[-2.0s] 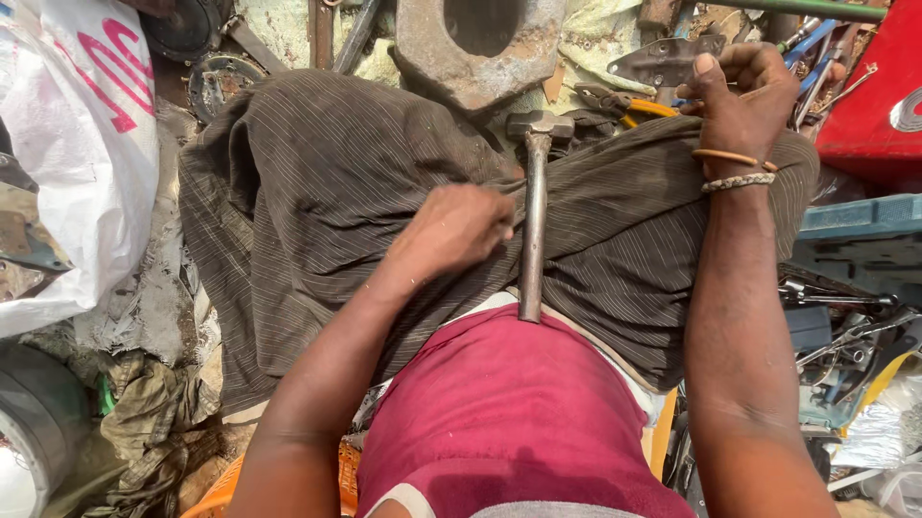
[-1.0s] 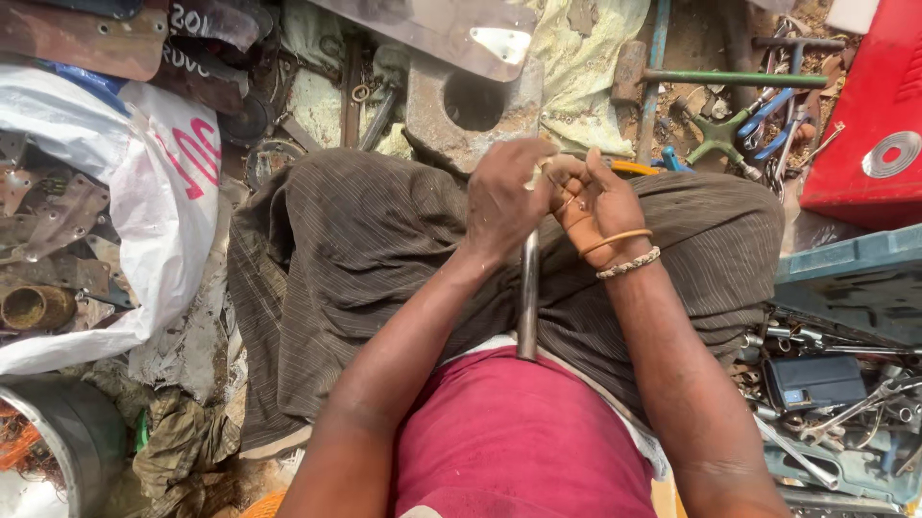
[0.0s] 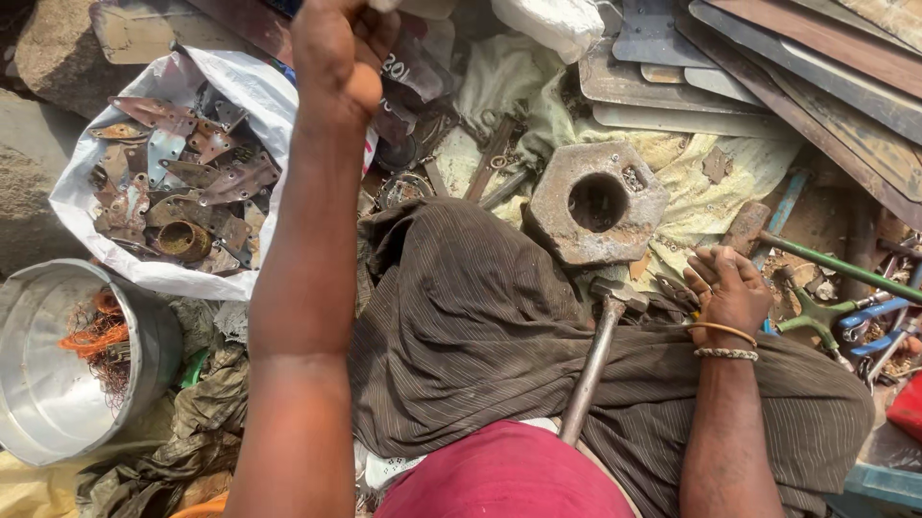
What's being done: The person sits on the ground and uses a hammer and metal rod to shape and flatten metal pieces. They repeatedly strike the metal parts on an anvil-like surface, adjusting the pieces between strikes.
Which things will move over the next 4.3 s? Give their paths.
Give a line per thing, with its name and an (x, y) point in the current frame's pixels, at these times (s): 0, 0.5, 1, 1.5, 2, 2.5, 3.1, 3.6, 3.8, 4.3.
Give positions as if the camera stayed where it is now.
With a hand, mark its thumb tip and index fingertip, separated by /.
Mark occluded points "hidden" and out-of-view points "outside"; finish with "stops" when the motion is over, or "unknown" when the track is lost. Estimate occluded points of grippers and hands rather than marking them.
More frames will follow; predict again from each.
purplish-brown fan blade: (470, 92) (405, 68) stops
dark dusty fan blade: (821, 75) (821, 75) (919, 102) (675, 179) (658, 182) (549, 154) (540, 155) stops
right hand: (727, 244)/(720, 244) (706, 252)/(698, 250) (686, 240)/(680, 242) (907, 274)/(835, 238) (734, 289)/(750, 249) (582, 394)/(634, 353) (649, 317)/(668, 302) (645, 193)/(642, 186) (640, 192)/(645, 190) (659, 190)/(662, 191)

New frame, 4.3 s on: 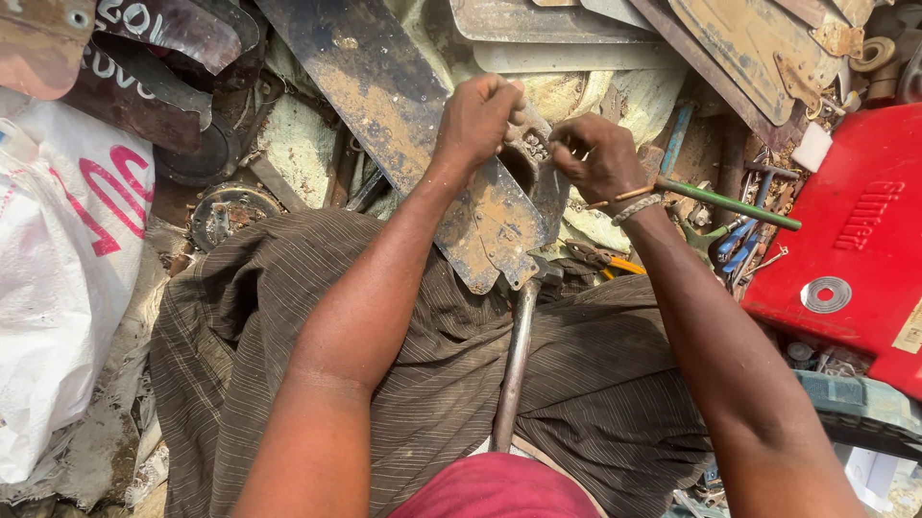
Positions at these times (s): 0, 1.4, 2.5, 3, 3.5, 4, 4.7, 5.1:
handful of small metal rivets: (534, 145) (509, 127) (492, 109) (485, 99) (507, 119) (494, 109) stops
left hand: (522, 85)/(518, 108) (502, 73)/(525, 102) (483, 61)/(506, 87) (480, 59)/(503, 85) (501, 73)/(524, 98) (495, 74)/(512, 94) (496, 71)/(515, 93) (496, 75)/(519, 90)
right hand: (551, 144)/(554, 143) (540, 118)/(540, 111) (561, 164)/(550, 159) (546, 155)/(535, 149) (542, 124)/(540, 113) (560, 155)/(540, 146) (540, 146)/(538, 144) (537, 145)/(536, 141)

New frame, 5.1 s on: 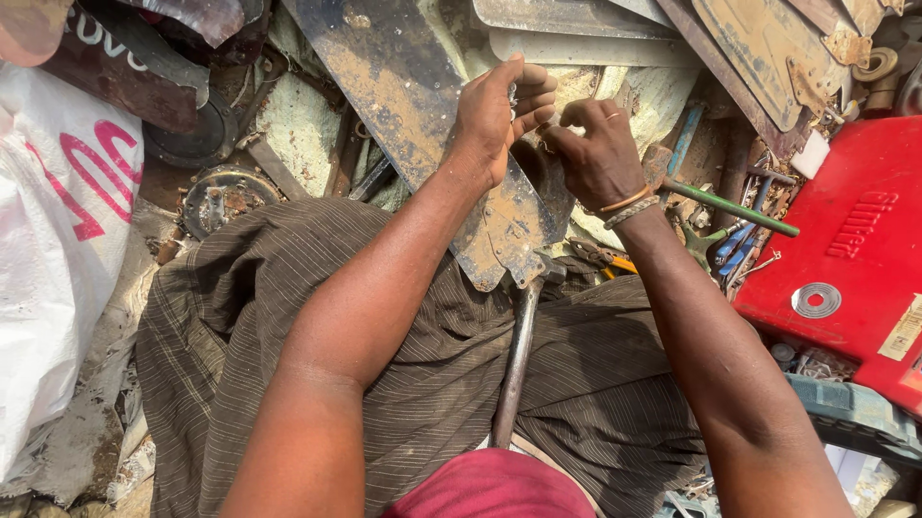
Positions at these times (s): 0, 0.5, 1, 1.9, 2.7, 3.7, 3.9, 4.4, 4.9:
handful of small metal rivets: (513, 98) (509, 104) (508, 97) (501, 101) (510, 113) (518, 119) (508, 108) (506, 99) (511, 223)
left hand: (513, 61)/(537, 80) (513, 61)/(537, 80) (511, 60)/(534, 80) (501, 58)/(522, 80) (516, 60)/(531, 83) (515, 65)/(540, 92) (508, 54)/(529, 81) (508, 54)/(524, 80) (518, 154)/(543, 173)
right hand: (549, 139)/(548, 135) (551, 144)/(544, 131) (552, 143)/(542, 130) (556, 133)/(548, 132) (552, 140)/(548, 129) (577, 111)/(585, 96) (551, 137)/(554, 130) (618, 182)/(622, 189) (678, 319)/(673, 292)

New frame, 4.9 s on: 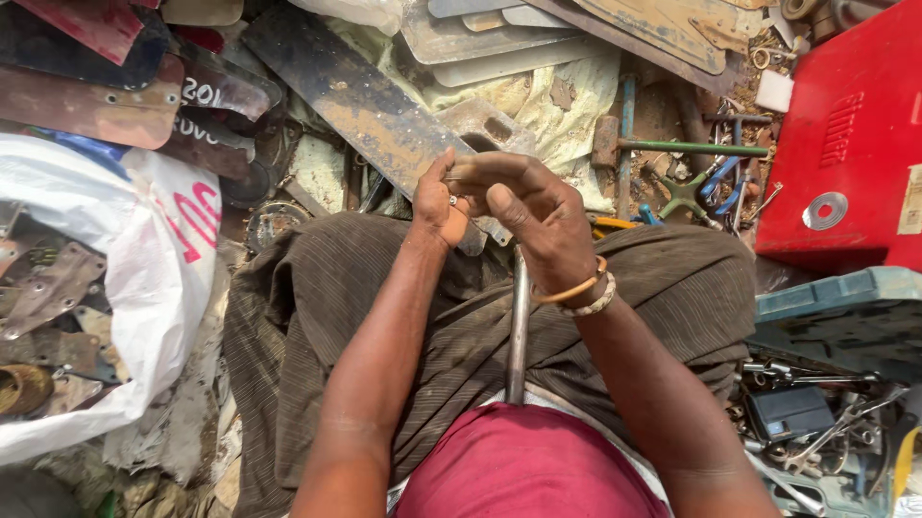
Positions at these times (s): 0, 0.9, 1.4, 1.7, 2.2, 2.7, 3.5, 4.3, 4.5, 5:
steel-handled hammer: (519, 309) (519, 309) (519, 309) (519, 309) (519, 309) (510, 336) (733, 306) (483, 256) (716, 297) (616, 233)
dark dusty fan blade: (372, 115) (372, 115) (372, 115) (340, 161) (365, 147) (389, 172) (415, 178) (401, 174) (420, 175) (432, 177)
handful of small metal rivets: (455, 199) (745, 367) hidden hidden hidden hidden hidden hidden hidden hidden
left hand: (441, 147)/(463, 154) (694, 237)/(693, 224) (432, 159)/(435, 148) (322, 160)/(329, 153) (374, 184)/(335, 168) (377, 181)/(348, 168) (401, 183)/(350, 175) (396, 175)/(342, 170) (401, 176)/(348, 173) (402, 177)/(356, 173)
right hand: (523, 181)/(518, 167) (757, 336)/(741, 359) (838, 481)/(853, 491) (866, 443)/(856, 437) (494, 303)/(513, 276) (498, 343)/(517, 306) (573, 303)/(588, 285) (496, 304)/(512, 315) (638, 296)/(627, 300) (580, 312)/(578, 316)

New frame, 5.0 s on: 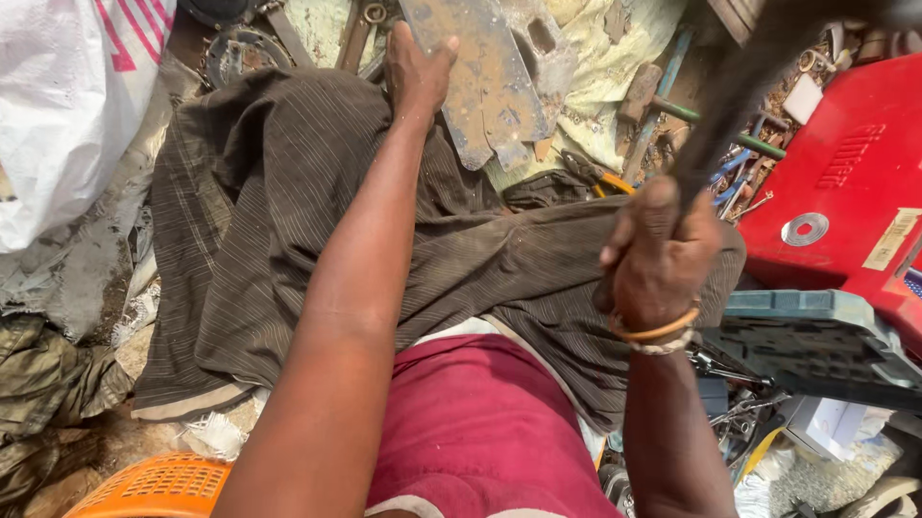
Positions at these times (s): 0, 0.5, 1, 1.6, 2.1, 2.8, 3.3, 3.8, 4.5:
steel-handled hammer: (713, 137) (583, 179) (801, 191) (806, 167) (816, 165) (629, 187) (858, 329) (579, 169) (537, 163)
dark dusty fan blade: (475, 65) (470, 55) (481, 62) (475, 52) (473, 58) (471, 68) (465, 73) (475, 90) (474, 54)
left hand: (449, 48)/(399, 27) (437, 41)/(405, 21) (452, 41)/(414, 24) (450, 35)/(419, 21) (444, 39)/(406, 16) (454, 50)/(389, 7) (442, 46)/(395, 10) (436, 34)/(391, 8) (435, 18)/outside
right hand: (645, 208)/(627, 221) (560, 224)/(557, 249) (645, 206)/(624, 213) (621, 152)/(599, 165) (667, 195)/(623, 201) (622, 234)/(596, 263) outside/(878, 325) (566, 209)/(560, 228) (536, 218)/(538, 240)

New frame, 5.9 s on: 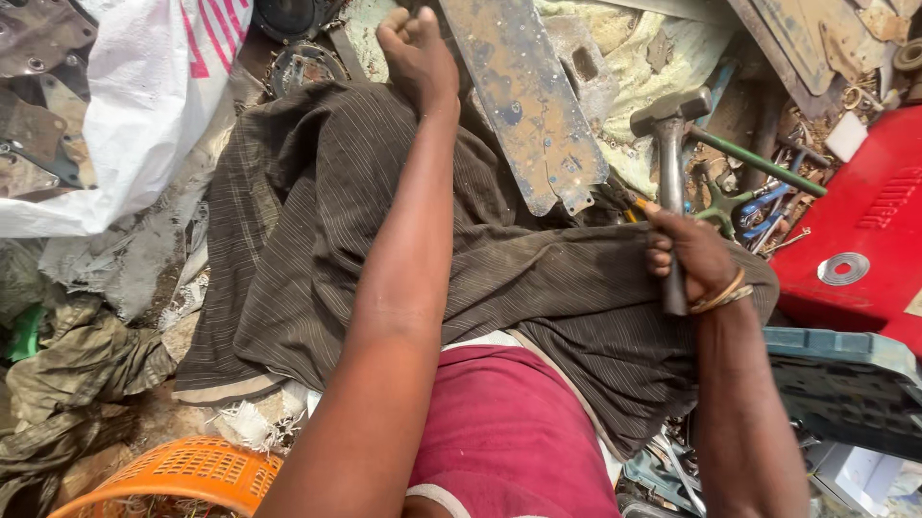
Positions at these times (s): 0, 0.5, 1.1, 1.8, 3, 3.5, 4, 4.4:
steel-handled hammer: (671, 187) (684, 199) (687, 214) (687, 214) (687, 214) (738, 155) (739, 73) (882, 65)
dark dusty fan blade: (511, 79) (511, 79) outside outside outside outside stops
steel punch rod: hidden hidden outside outside (631, 13) (639, 22) (637, 26) (632, 30)
left hand: (432, 19)/(413, 17) (447, 65)/(435, 61) outside outside (640, 42)/(646, 16) (630, 53)/(646, 32) (624, 71)/(632, 56) (626, 65)/(635, 46)
right hand: (655, 207)/(659, 224) (641, 212)/(682, 179) (632, 153)/(619, 99) (597, 126)/(617, 63) (600, 142)/(647, 101) (720, 168)/(715, 177) (723, 115)/(695, 150) (743, 76)/(728, 111)

